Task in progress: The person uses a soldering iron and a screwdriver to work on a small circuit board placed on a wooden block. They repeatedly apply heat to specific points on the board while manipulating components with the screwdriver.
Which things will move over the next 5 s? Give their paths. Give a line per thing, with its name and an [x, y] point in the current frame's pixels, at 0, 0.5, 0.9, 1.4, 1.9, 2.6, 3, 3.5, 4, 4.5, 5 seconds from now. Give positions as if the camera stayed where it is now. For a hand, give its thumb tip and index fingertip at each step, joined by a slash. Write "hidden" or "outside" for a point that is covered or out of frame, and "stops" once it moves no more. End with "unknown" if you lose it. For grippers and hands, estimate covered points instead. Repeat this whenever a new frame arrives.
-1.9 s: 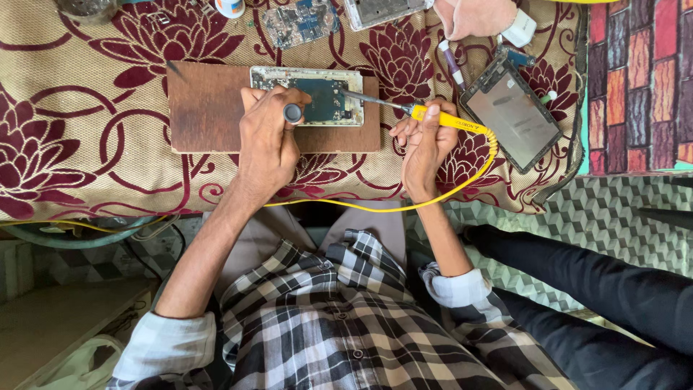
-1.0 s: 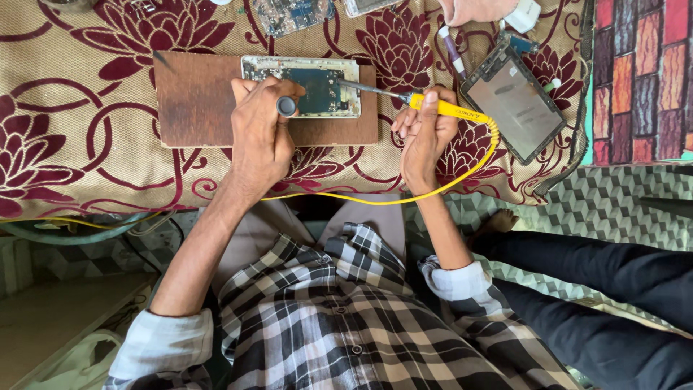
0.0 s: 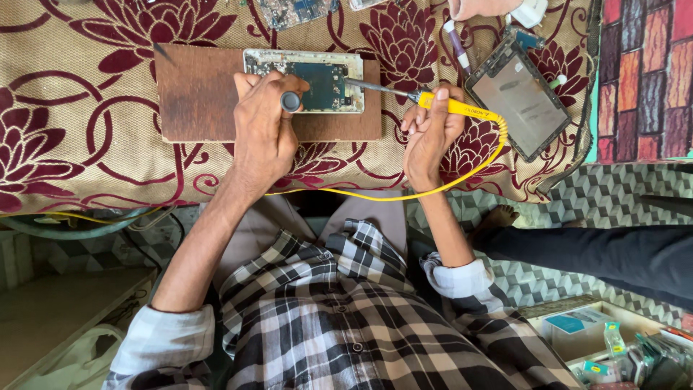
orange screwdriver with gray cap: [290, 101] [292, 101] [290, 102] [290, 102] [289, 101] [289, 103] [290, 102] [292, 100] [290, 99] [237, 73] [242, 79]
left hand: [292, 95]/[300, 88] [292, 96]/[300, 89] [290, 98]/[298, 89] [288, 99]/[299, 87] [289, 100]/[297, 88] [287, 102]/[298, 88] [292, 97]/[300, 89] [289, 98]/[300, 86] [290, 96]/[300, 88] [246, 70]/[260, 64] [250, 76]/[265, 80]
right hand: [446, 94]/[436, 98] [445, 93]/[434, 97] [445, 94]/[434, 98] [442, 92]/[431, 96] [445, 93]/[434, 94] [443, 93]/[434, 97] [444, 95]/[434, 95] [440, 90]/[429, 97] [445, 88]/[438, 90] [437, 90]/[435, 81] [443, 105]/[436, 92]

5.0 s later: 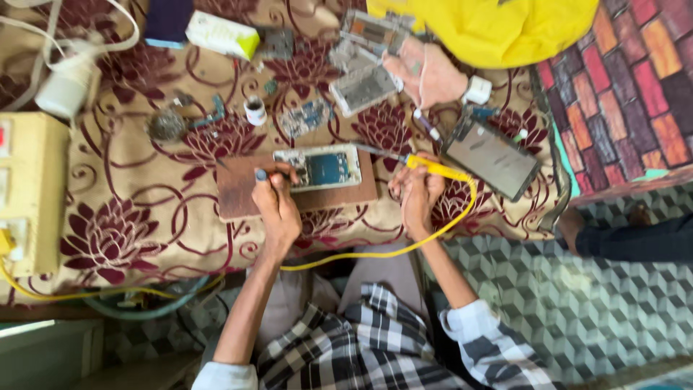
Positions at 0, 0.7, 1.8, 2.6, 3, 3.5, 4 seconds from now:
yellow soldering iron: [423, 166] [427, 187] [399, 172] [391, 172] [382, 154] [379, 174] [370, 167]
orange screwdriver with gray cap: [271, 177] [283, 168] [283, 171] [284, 170] [284, 167] stops
left hand: [275, 174]/[286, 174] [287, 161]/[301, 161] stops
right hand: [422, 165]/[417, 156] [424, 185]/[418, 178] [395, 169]/[388, 169] [380, 165]/[377, 168] [360, 151]/[370, 165] [359, 163]/[371, 178] [343, 167]/[352, 168]

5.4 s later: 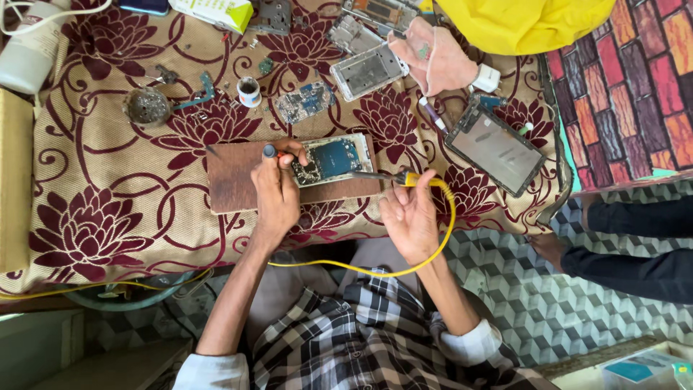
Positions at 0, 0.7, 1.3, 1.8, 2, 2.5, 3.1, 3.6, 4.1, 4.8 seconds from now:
yellow soldering iron: [416, 180] [395, 176] [386, 167] [378, 163] [374, 170] [384, 144] [385, 158] [384, 173] [400, 178] [394, 178]
left hand: [281, 157]/[295, 146] [284, 159]/[297, 141] [280, 150]/[294, 134] [280, 154]/[292, 139] [280, 156]/[294, 139] [281, 162]/[296, 141] [272, 148]/[287, 131] [277, 152]/[291, 136] [281, 160]/[298, 140] [283, 161]/[296, 149]
right hand: [435, 175]/[407, 182] [382, 170]/[377, 170] [366, 158]/[373, 167] [358, 151]/[369, 174] [347, 157]/[359, 171] [367, 131]/[376, 153] [360, 157]/[364, 166] [372, 162]/[373, 182] [397, 166]/[396, 177] [382, 164]/[389, 177]

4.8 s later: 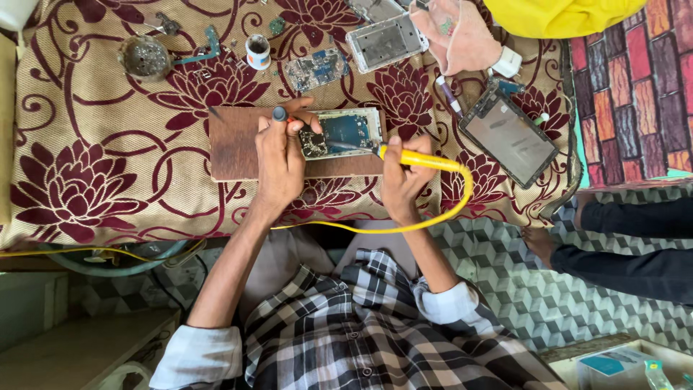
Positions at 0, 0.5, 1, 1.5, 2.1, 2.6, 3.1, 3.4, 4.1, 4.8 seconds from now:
yellow soldering iron: [404, 156] [391, 128] [396, 113] [402, 141] [403, 136] [431, 147] [457, 133] [458, 132] [452, 136] [446, 136]
orange screwdriver with gray cap: [289, 119] [284, 117] [285, 115] [285, 117] [286, 116] [283, 116] [279, 115] [314, 138] [302, 146] [270, 139]
left hand: [291, 127]/[306, 115] [289, 123]/[304, 113] [286, 125]/[304, 103] [286, 125]/[303, 107] [287, 122]/[305, 107] [286, 120]/[300, 115] [280, 115]/[290, 92] [314, 143]/[327, 126] [300, 147]/[315, 141] [271, 134]/[283, 127]
right hand: [393, 140]/[399, 154] [369, 114]/[384, 139] [375, 107]/[389, 125] [390, 124]/[400, 151] [394, 126]/[389, 146] [427, 132]/[420, 146] [459, 123]/[442, 127] [467, 125]/[453, 125] [455, 128]/[444, 129] [452, 133]/[439, 123]

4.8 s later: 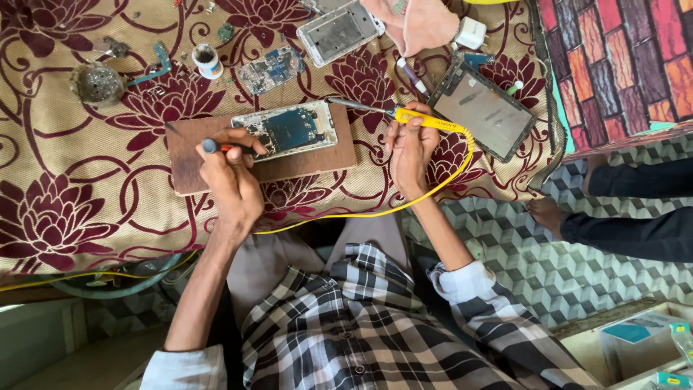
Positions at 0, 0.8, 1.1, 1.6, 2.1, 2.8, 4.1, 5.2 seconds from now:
yellow soldering iron: [416, 119] [416, 120] [417, 125] [415, 131] [404, 132] [404, 131] [406, 134] [402, 129]
orange screwdriver with gray cap: [225, 148] [276, 102] [282, 114] [286, 131] [286, 132] [291, 133] stops
left hand: [226, 144]/[237, 135] [277, 104]/[290, 98] [283, 123]/[296, 115] [282, 140]/[294, 120] [286, 139]/[300, 115] [287, 141]/[303, 115] [290, 139]/[306, 115] [295, 135]/[307, 117]
right hand: [420, 115]/[408, 106] [420, 117]/[406, 108] [418, 115]/[405, 120] [408, 118]/[401, 126] [397, 120]/[390, 127] [396, 121]/[390, 126] [399, 122]/[393, 128] [394, 121]/[386, 124]

